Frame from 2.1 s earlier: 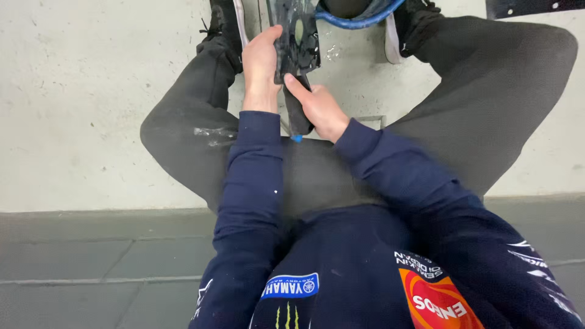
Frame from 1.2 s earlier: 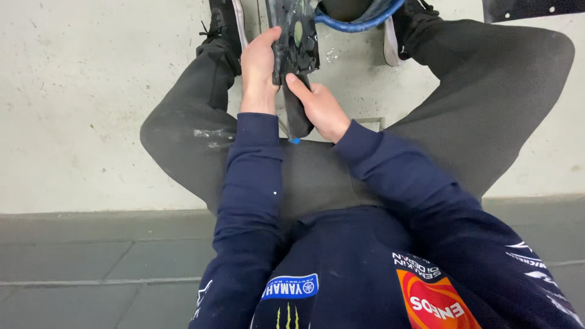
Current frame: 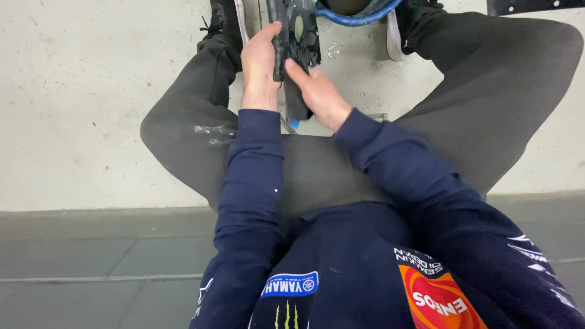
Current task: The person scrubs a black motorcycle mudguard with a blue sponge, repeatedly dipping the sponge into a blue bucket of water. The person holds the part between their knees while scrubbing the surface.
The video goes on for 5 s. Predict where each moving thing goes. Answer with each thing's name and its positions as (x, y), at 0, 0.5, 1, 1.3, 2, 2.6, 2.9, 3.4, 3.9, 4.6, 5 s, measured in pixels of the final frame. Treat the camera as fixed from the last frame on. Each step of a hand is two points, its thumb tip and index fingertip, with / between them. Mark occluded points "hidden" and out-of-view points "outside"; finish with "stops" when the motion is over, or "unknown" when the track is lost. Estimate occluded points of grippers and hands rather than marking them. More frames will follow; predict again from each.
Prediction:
black and blue sanding sponge: (295, 98) (296, 98) (297, 95) (297, 103) (299, 92) (293, 110) (294, 109) (291, 110) (291, 111) (291, 108) (296, 92)
right hand: (287, 62)/(277, 70) (289, 63)/(282, 81) (287, 59)/(276, 72) (287, 67)/(277, 89) (291, 55)/(303, 85) (284, 74)/(287, 102) (285, 74)/(280, 98) (282, 74)/(286, 102) (281, 75)/(300, 101) (282, 71)/(277, 95) (287, 56)/(304, 82)

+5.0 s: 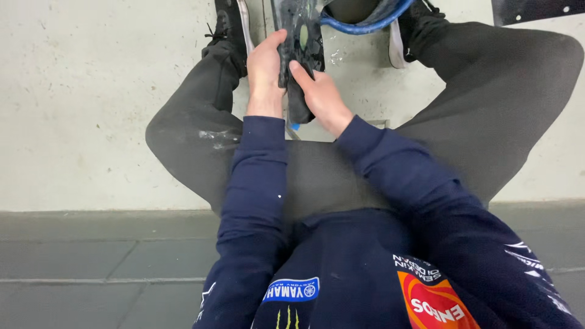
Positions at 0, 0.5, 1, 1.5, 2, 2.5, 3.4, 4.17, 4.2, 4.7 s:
right hand: (291, 64)/(307, 90) (292, 65)/(283, 78) (293, 64)/(282, 73) (294, 64)/(284, 80) (293, 62)/(283, 74) (294, 63)/(296, 89) (289, 72)/(287, 96) (289, 70)/(299, 97) (291, 66)/(297, 93) (293, 63)/(291, 87)

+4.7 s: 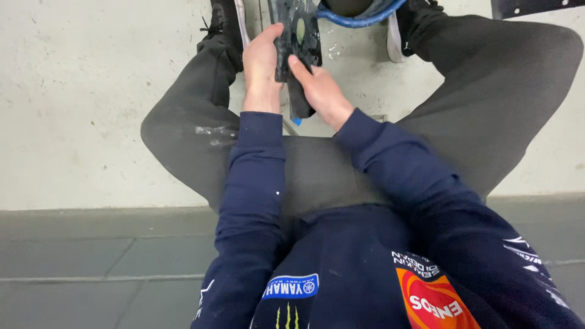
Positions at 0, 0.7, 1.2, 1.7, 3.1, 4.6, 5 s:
black and blue sanding sponge: (298, 95) (296, 109) (294, 110) (295, 111) (299, 97) (297, 94) (296, 109)
right hand: (290, 58)/(288, 83) (284, 73)/(288, 99) (284, 75)/(285, 100) (283, 77)/(304, 104) (288, 59)/(292, 86) (286, 59)/(282, 81) (285, 72)/(278, 94)

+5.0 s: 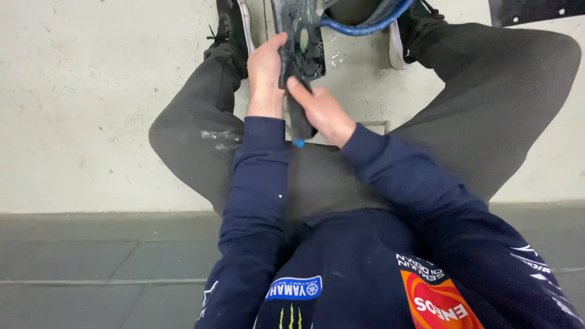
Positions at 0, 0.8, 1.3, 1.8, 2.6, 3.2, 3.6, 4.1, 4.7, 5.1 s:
black motorcycle mudguard panel: (300, 37) (301, 36) (301, 37) (300, 37) (300, 38) (299, 36) (299, 38) (298, 33) (293, 26) outside
black and blue sanding sponge: (300, 115) (297, 118) (299, 115) (298, 110) (299, 115) (300, 113) (323, 84) (342, 65) (324, 59) (345, 70)
left hand: (282, 37)/(285, 33) (282, 36)/(284, 31) (284, 35)/(287, 32) (282, 35)/(284, 32) (285, 34)/(291, 35) (281, 34)/(283, 29) (282, 29)/(282, 25) (285, 37)/(275, 33) (280, 44)/(267, 30) (277, 40)/(266, 28)
right hand: (289, 80)/(282, 101) (286, 84)/(290, 109) (290, 78)/(282, 96) (290, 75)/(283, 94) (289, 81)/(288, 105) (288, 79)/(288, 103) (319, 50)/(319, 73) (334, 43)/(348, 21) (330, 69)/(339, 74) (324, 50)/(341, 31)

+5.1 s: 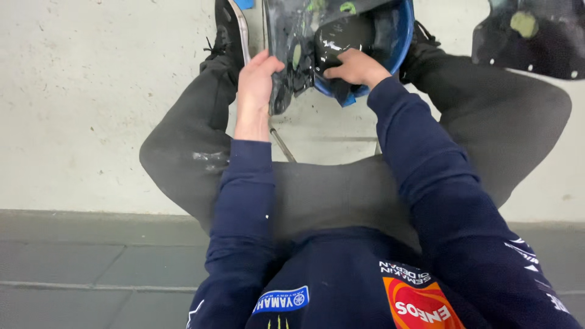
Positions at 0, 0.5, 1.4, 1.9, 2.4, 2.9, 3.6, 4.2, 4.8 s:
black motorcycle mudguard panel: (297, 27) outside (291, 4) (384, 8) (378, 11) outside (368, 18) (365, 29) (359, 24)
black and blue sanding sponge: (343, 91) (334, 67) (332, 49) (350, 81) (351, 86) (346, 88) (328, 110) (327, 93) (319, 111)
left hand: (280, 65)/(269, 51) (267, 67)/(262, 52) (262, 85)/(256, 74) (289, 72)/(285, 68) (281, 68)/(278, 63) (276, 64)/(276, 50) (269, 73)/(267, 68) stops
right hand: (323, 72)/(340, 54) (326, 52)/(337, 54) (332, 30)/(341, 32) (350, 63)/(360, 63) (346, 73)/(338, 60) (338, 65)/(334, 71) (317, 84)/(315, 93) (325, 71)/(324, 77) (307, 87)/(306, 93)

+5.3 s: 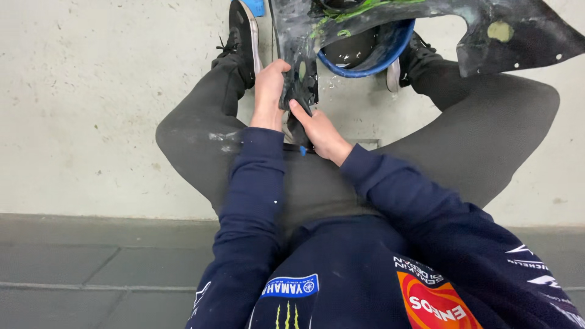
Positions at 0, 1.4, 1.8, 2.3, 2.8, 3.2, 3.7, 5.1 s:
black motorcycle mudguard panel: (352, 16) (321, 30) (322, 31) (324, 24) (323, 25) (323, 26) (322, 28) (319, 30)
left hand: (287, 66)/(286, 64) (286, 68)/(280, 72) (288, 73)/(287, 65) (290, 65)/(287, 65) (289, 69)/(287, 66) (289, 71)/(287, 66) (286, 69)/(285, 69) (286, 70)/(272, 73)
right hand: (289, 101)/(292, 124) (289, 96)/(294, 117) (290, 96)/(285, 110) (288, 87)/(290, 111) (290, 102)/(289, 127) (296, 90)/(295, 114) (290, 95)/(302, 104) (290, 90)/(292, 110)

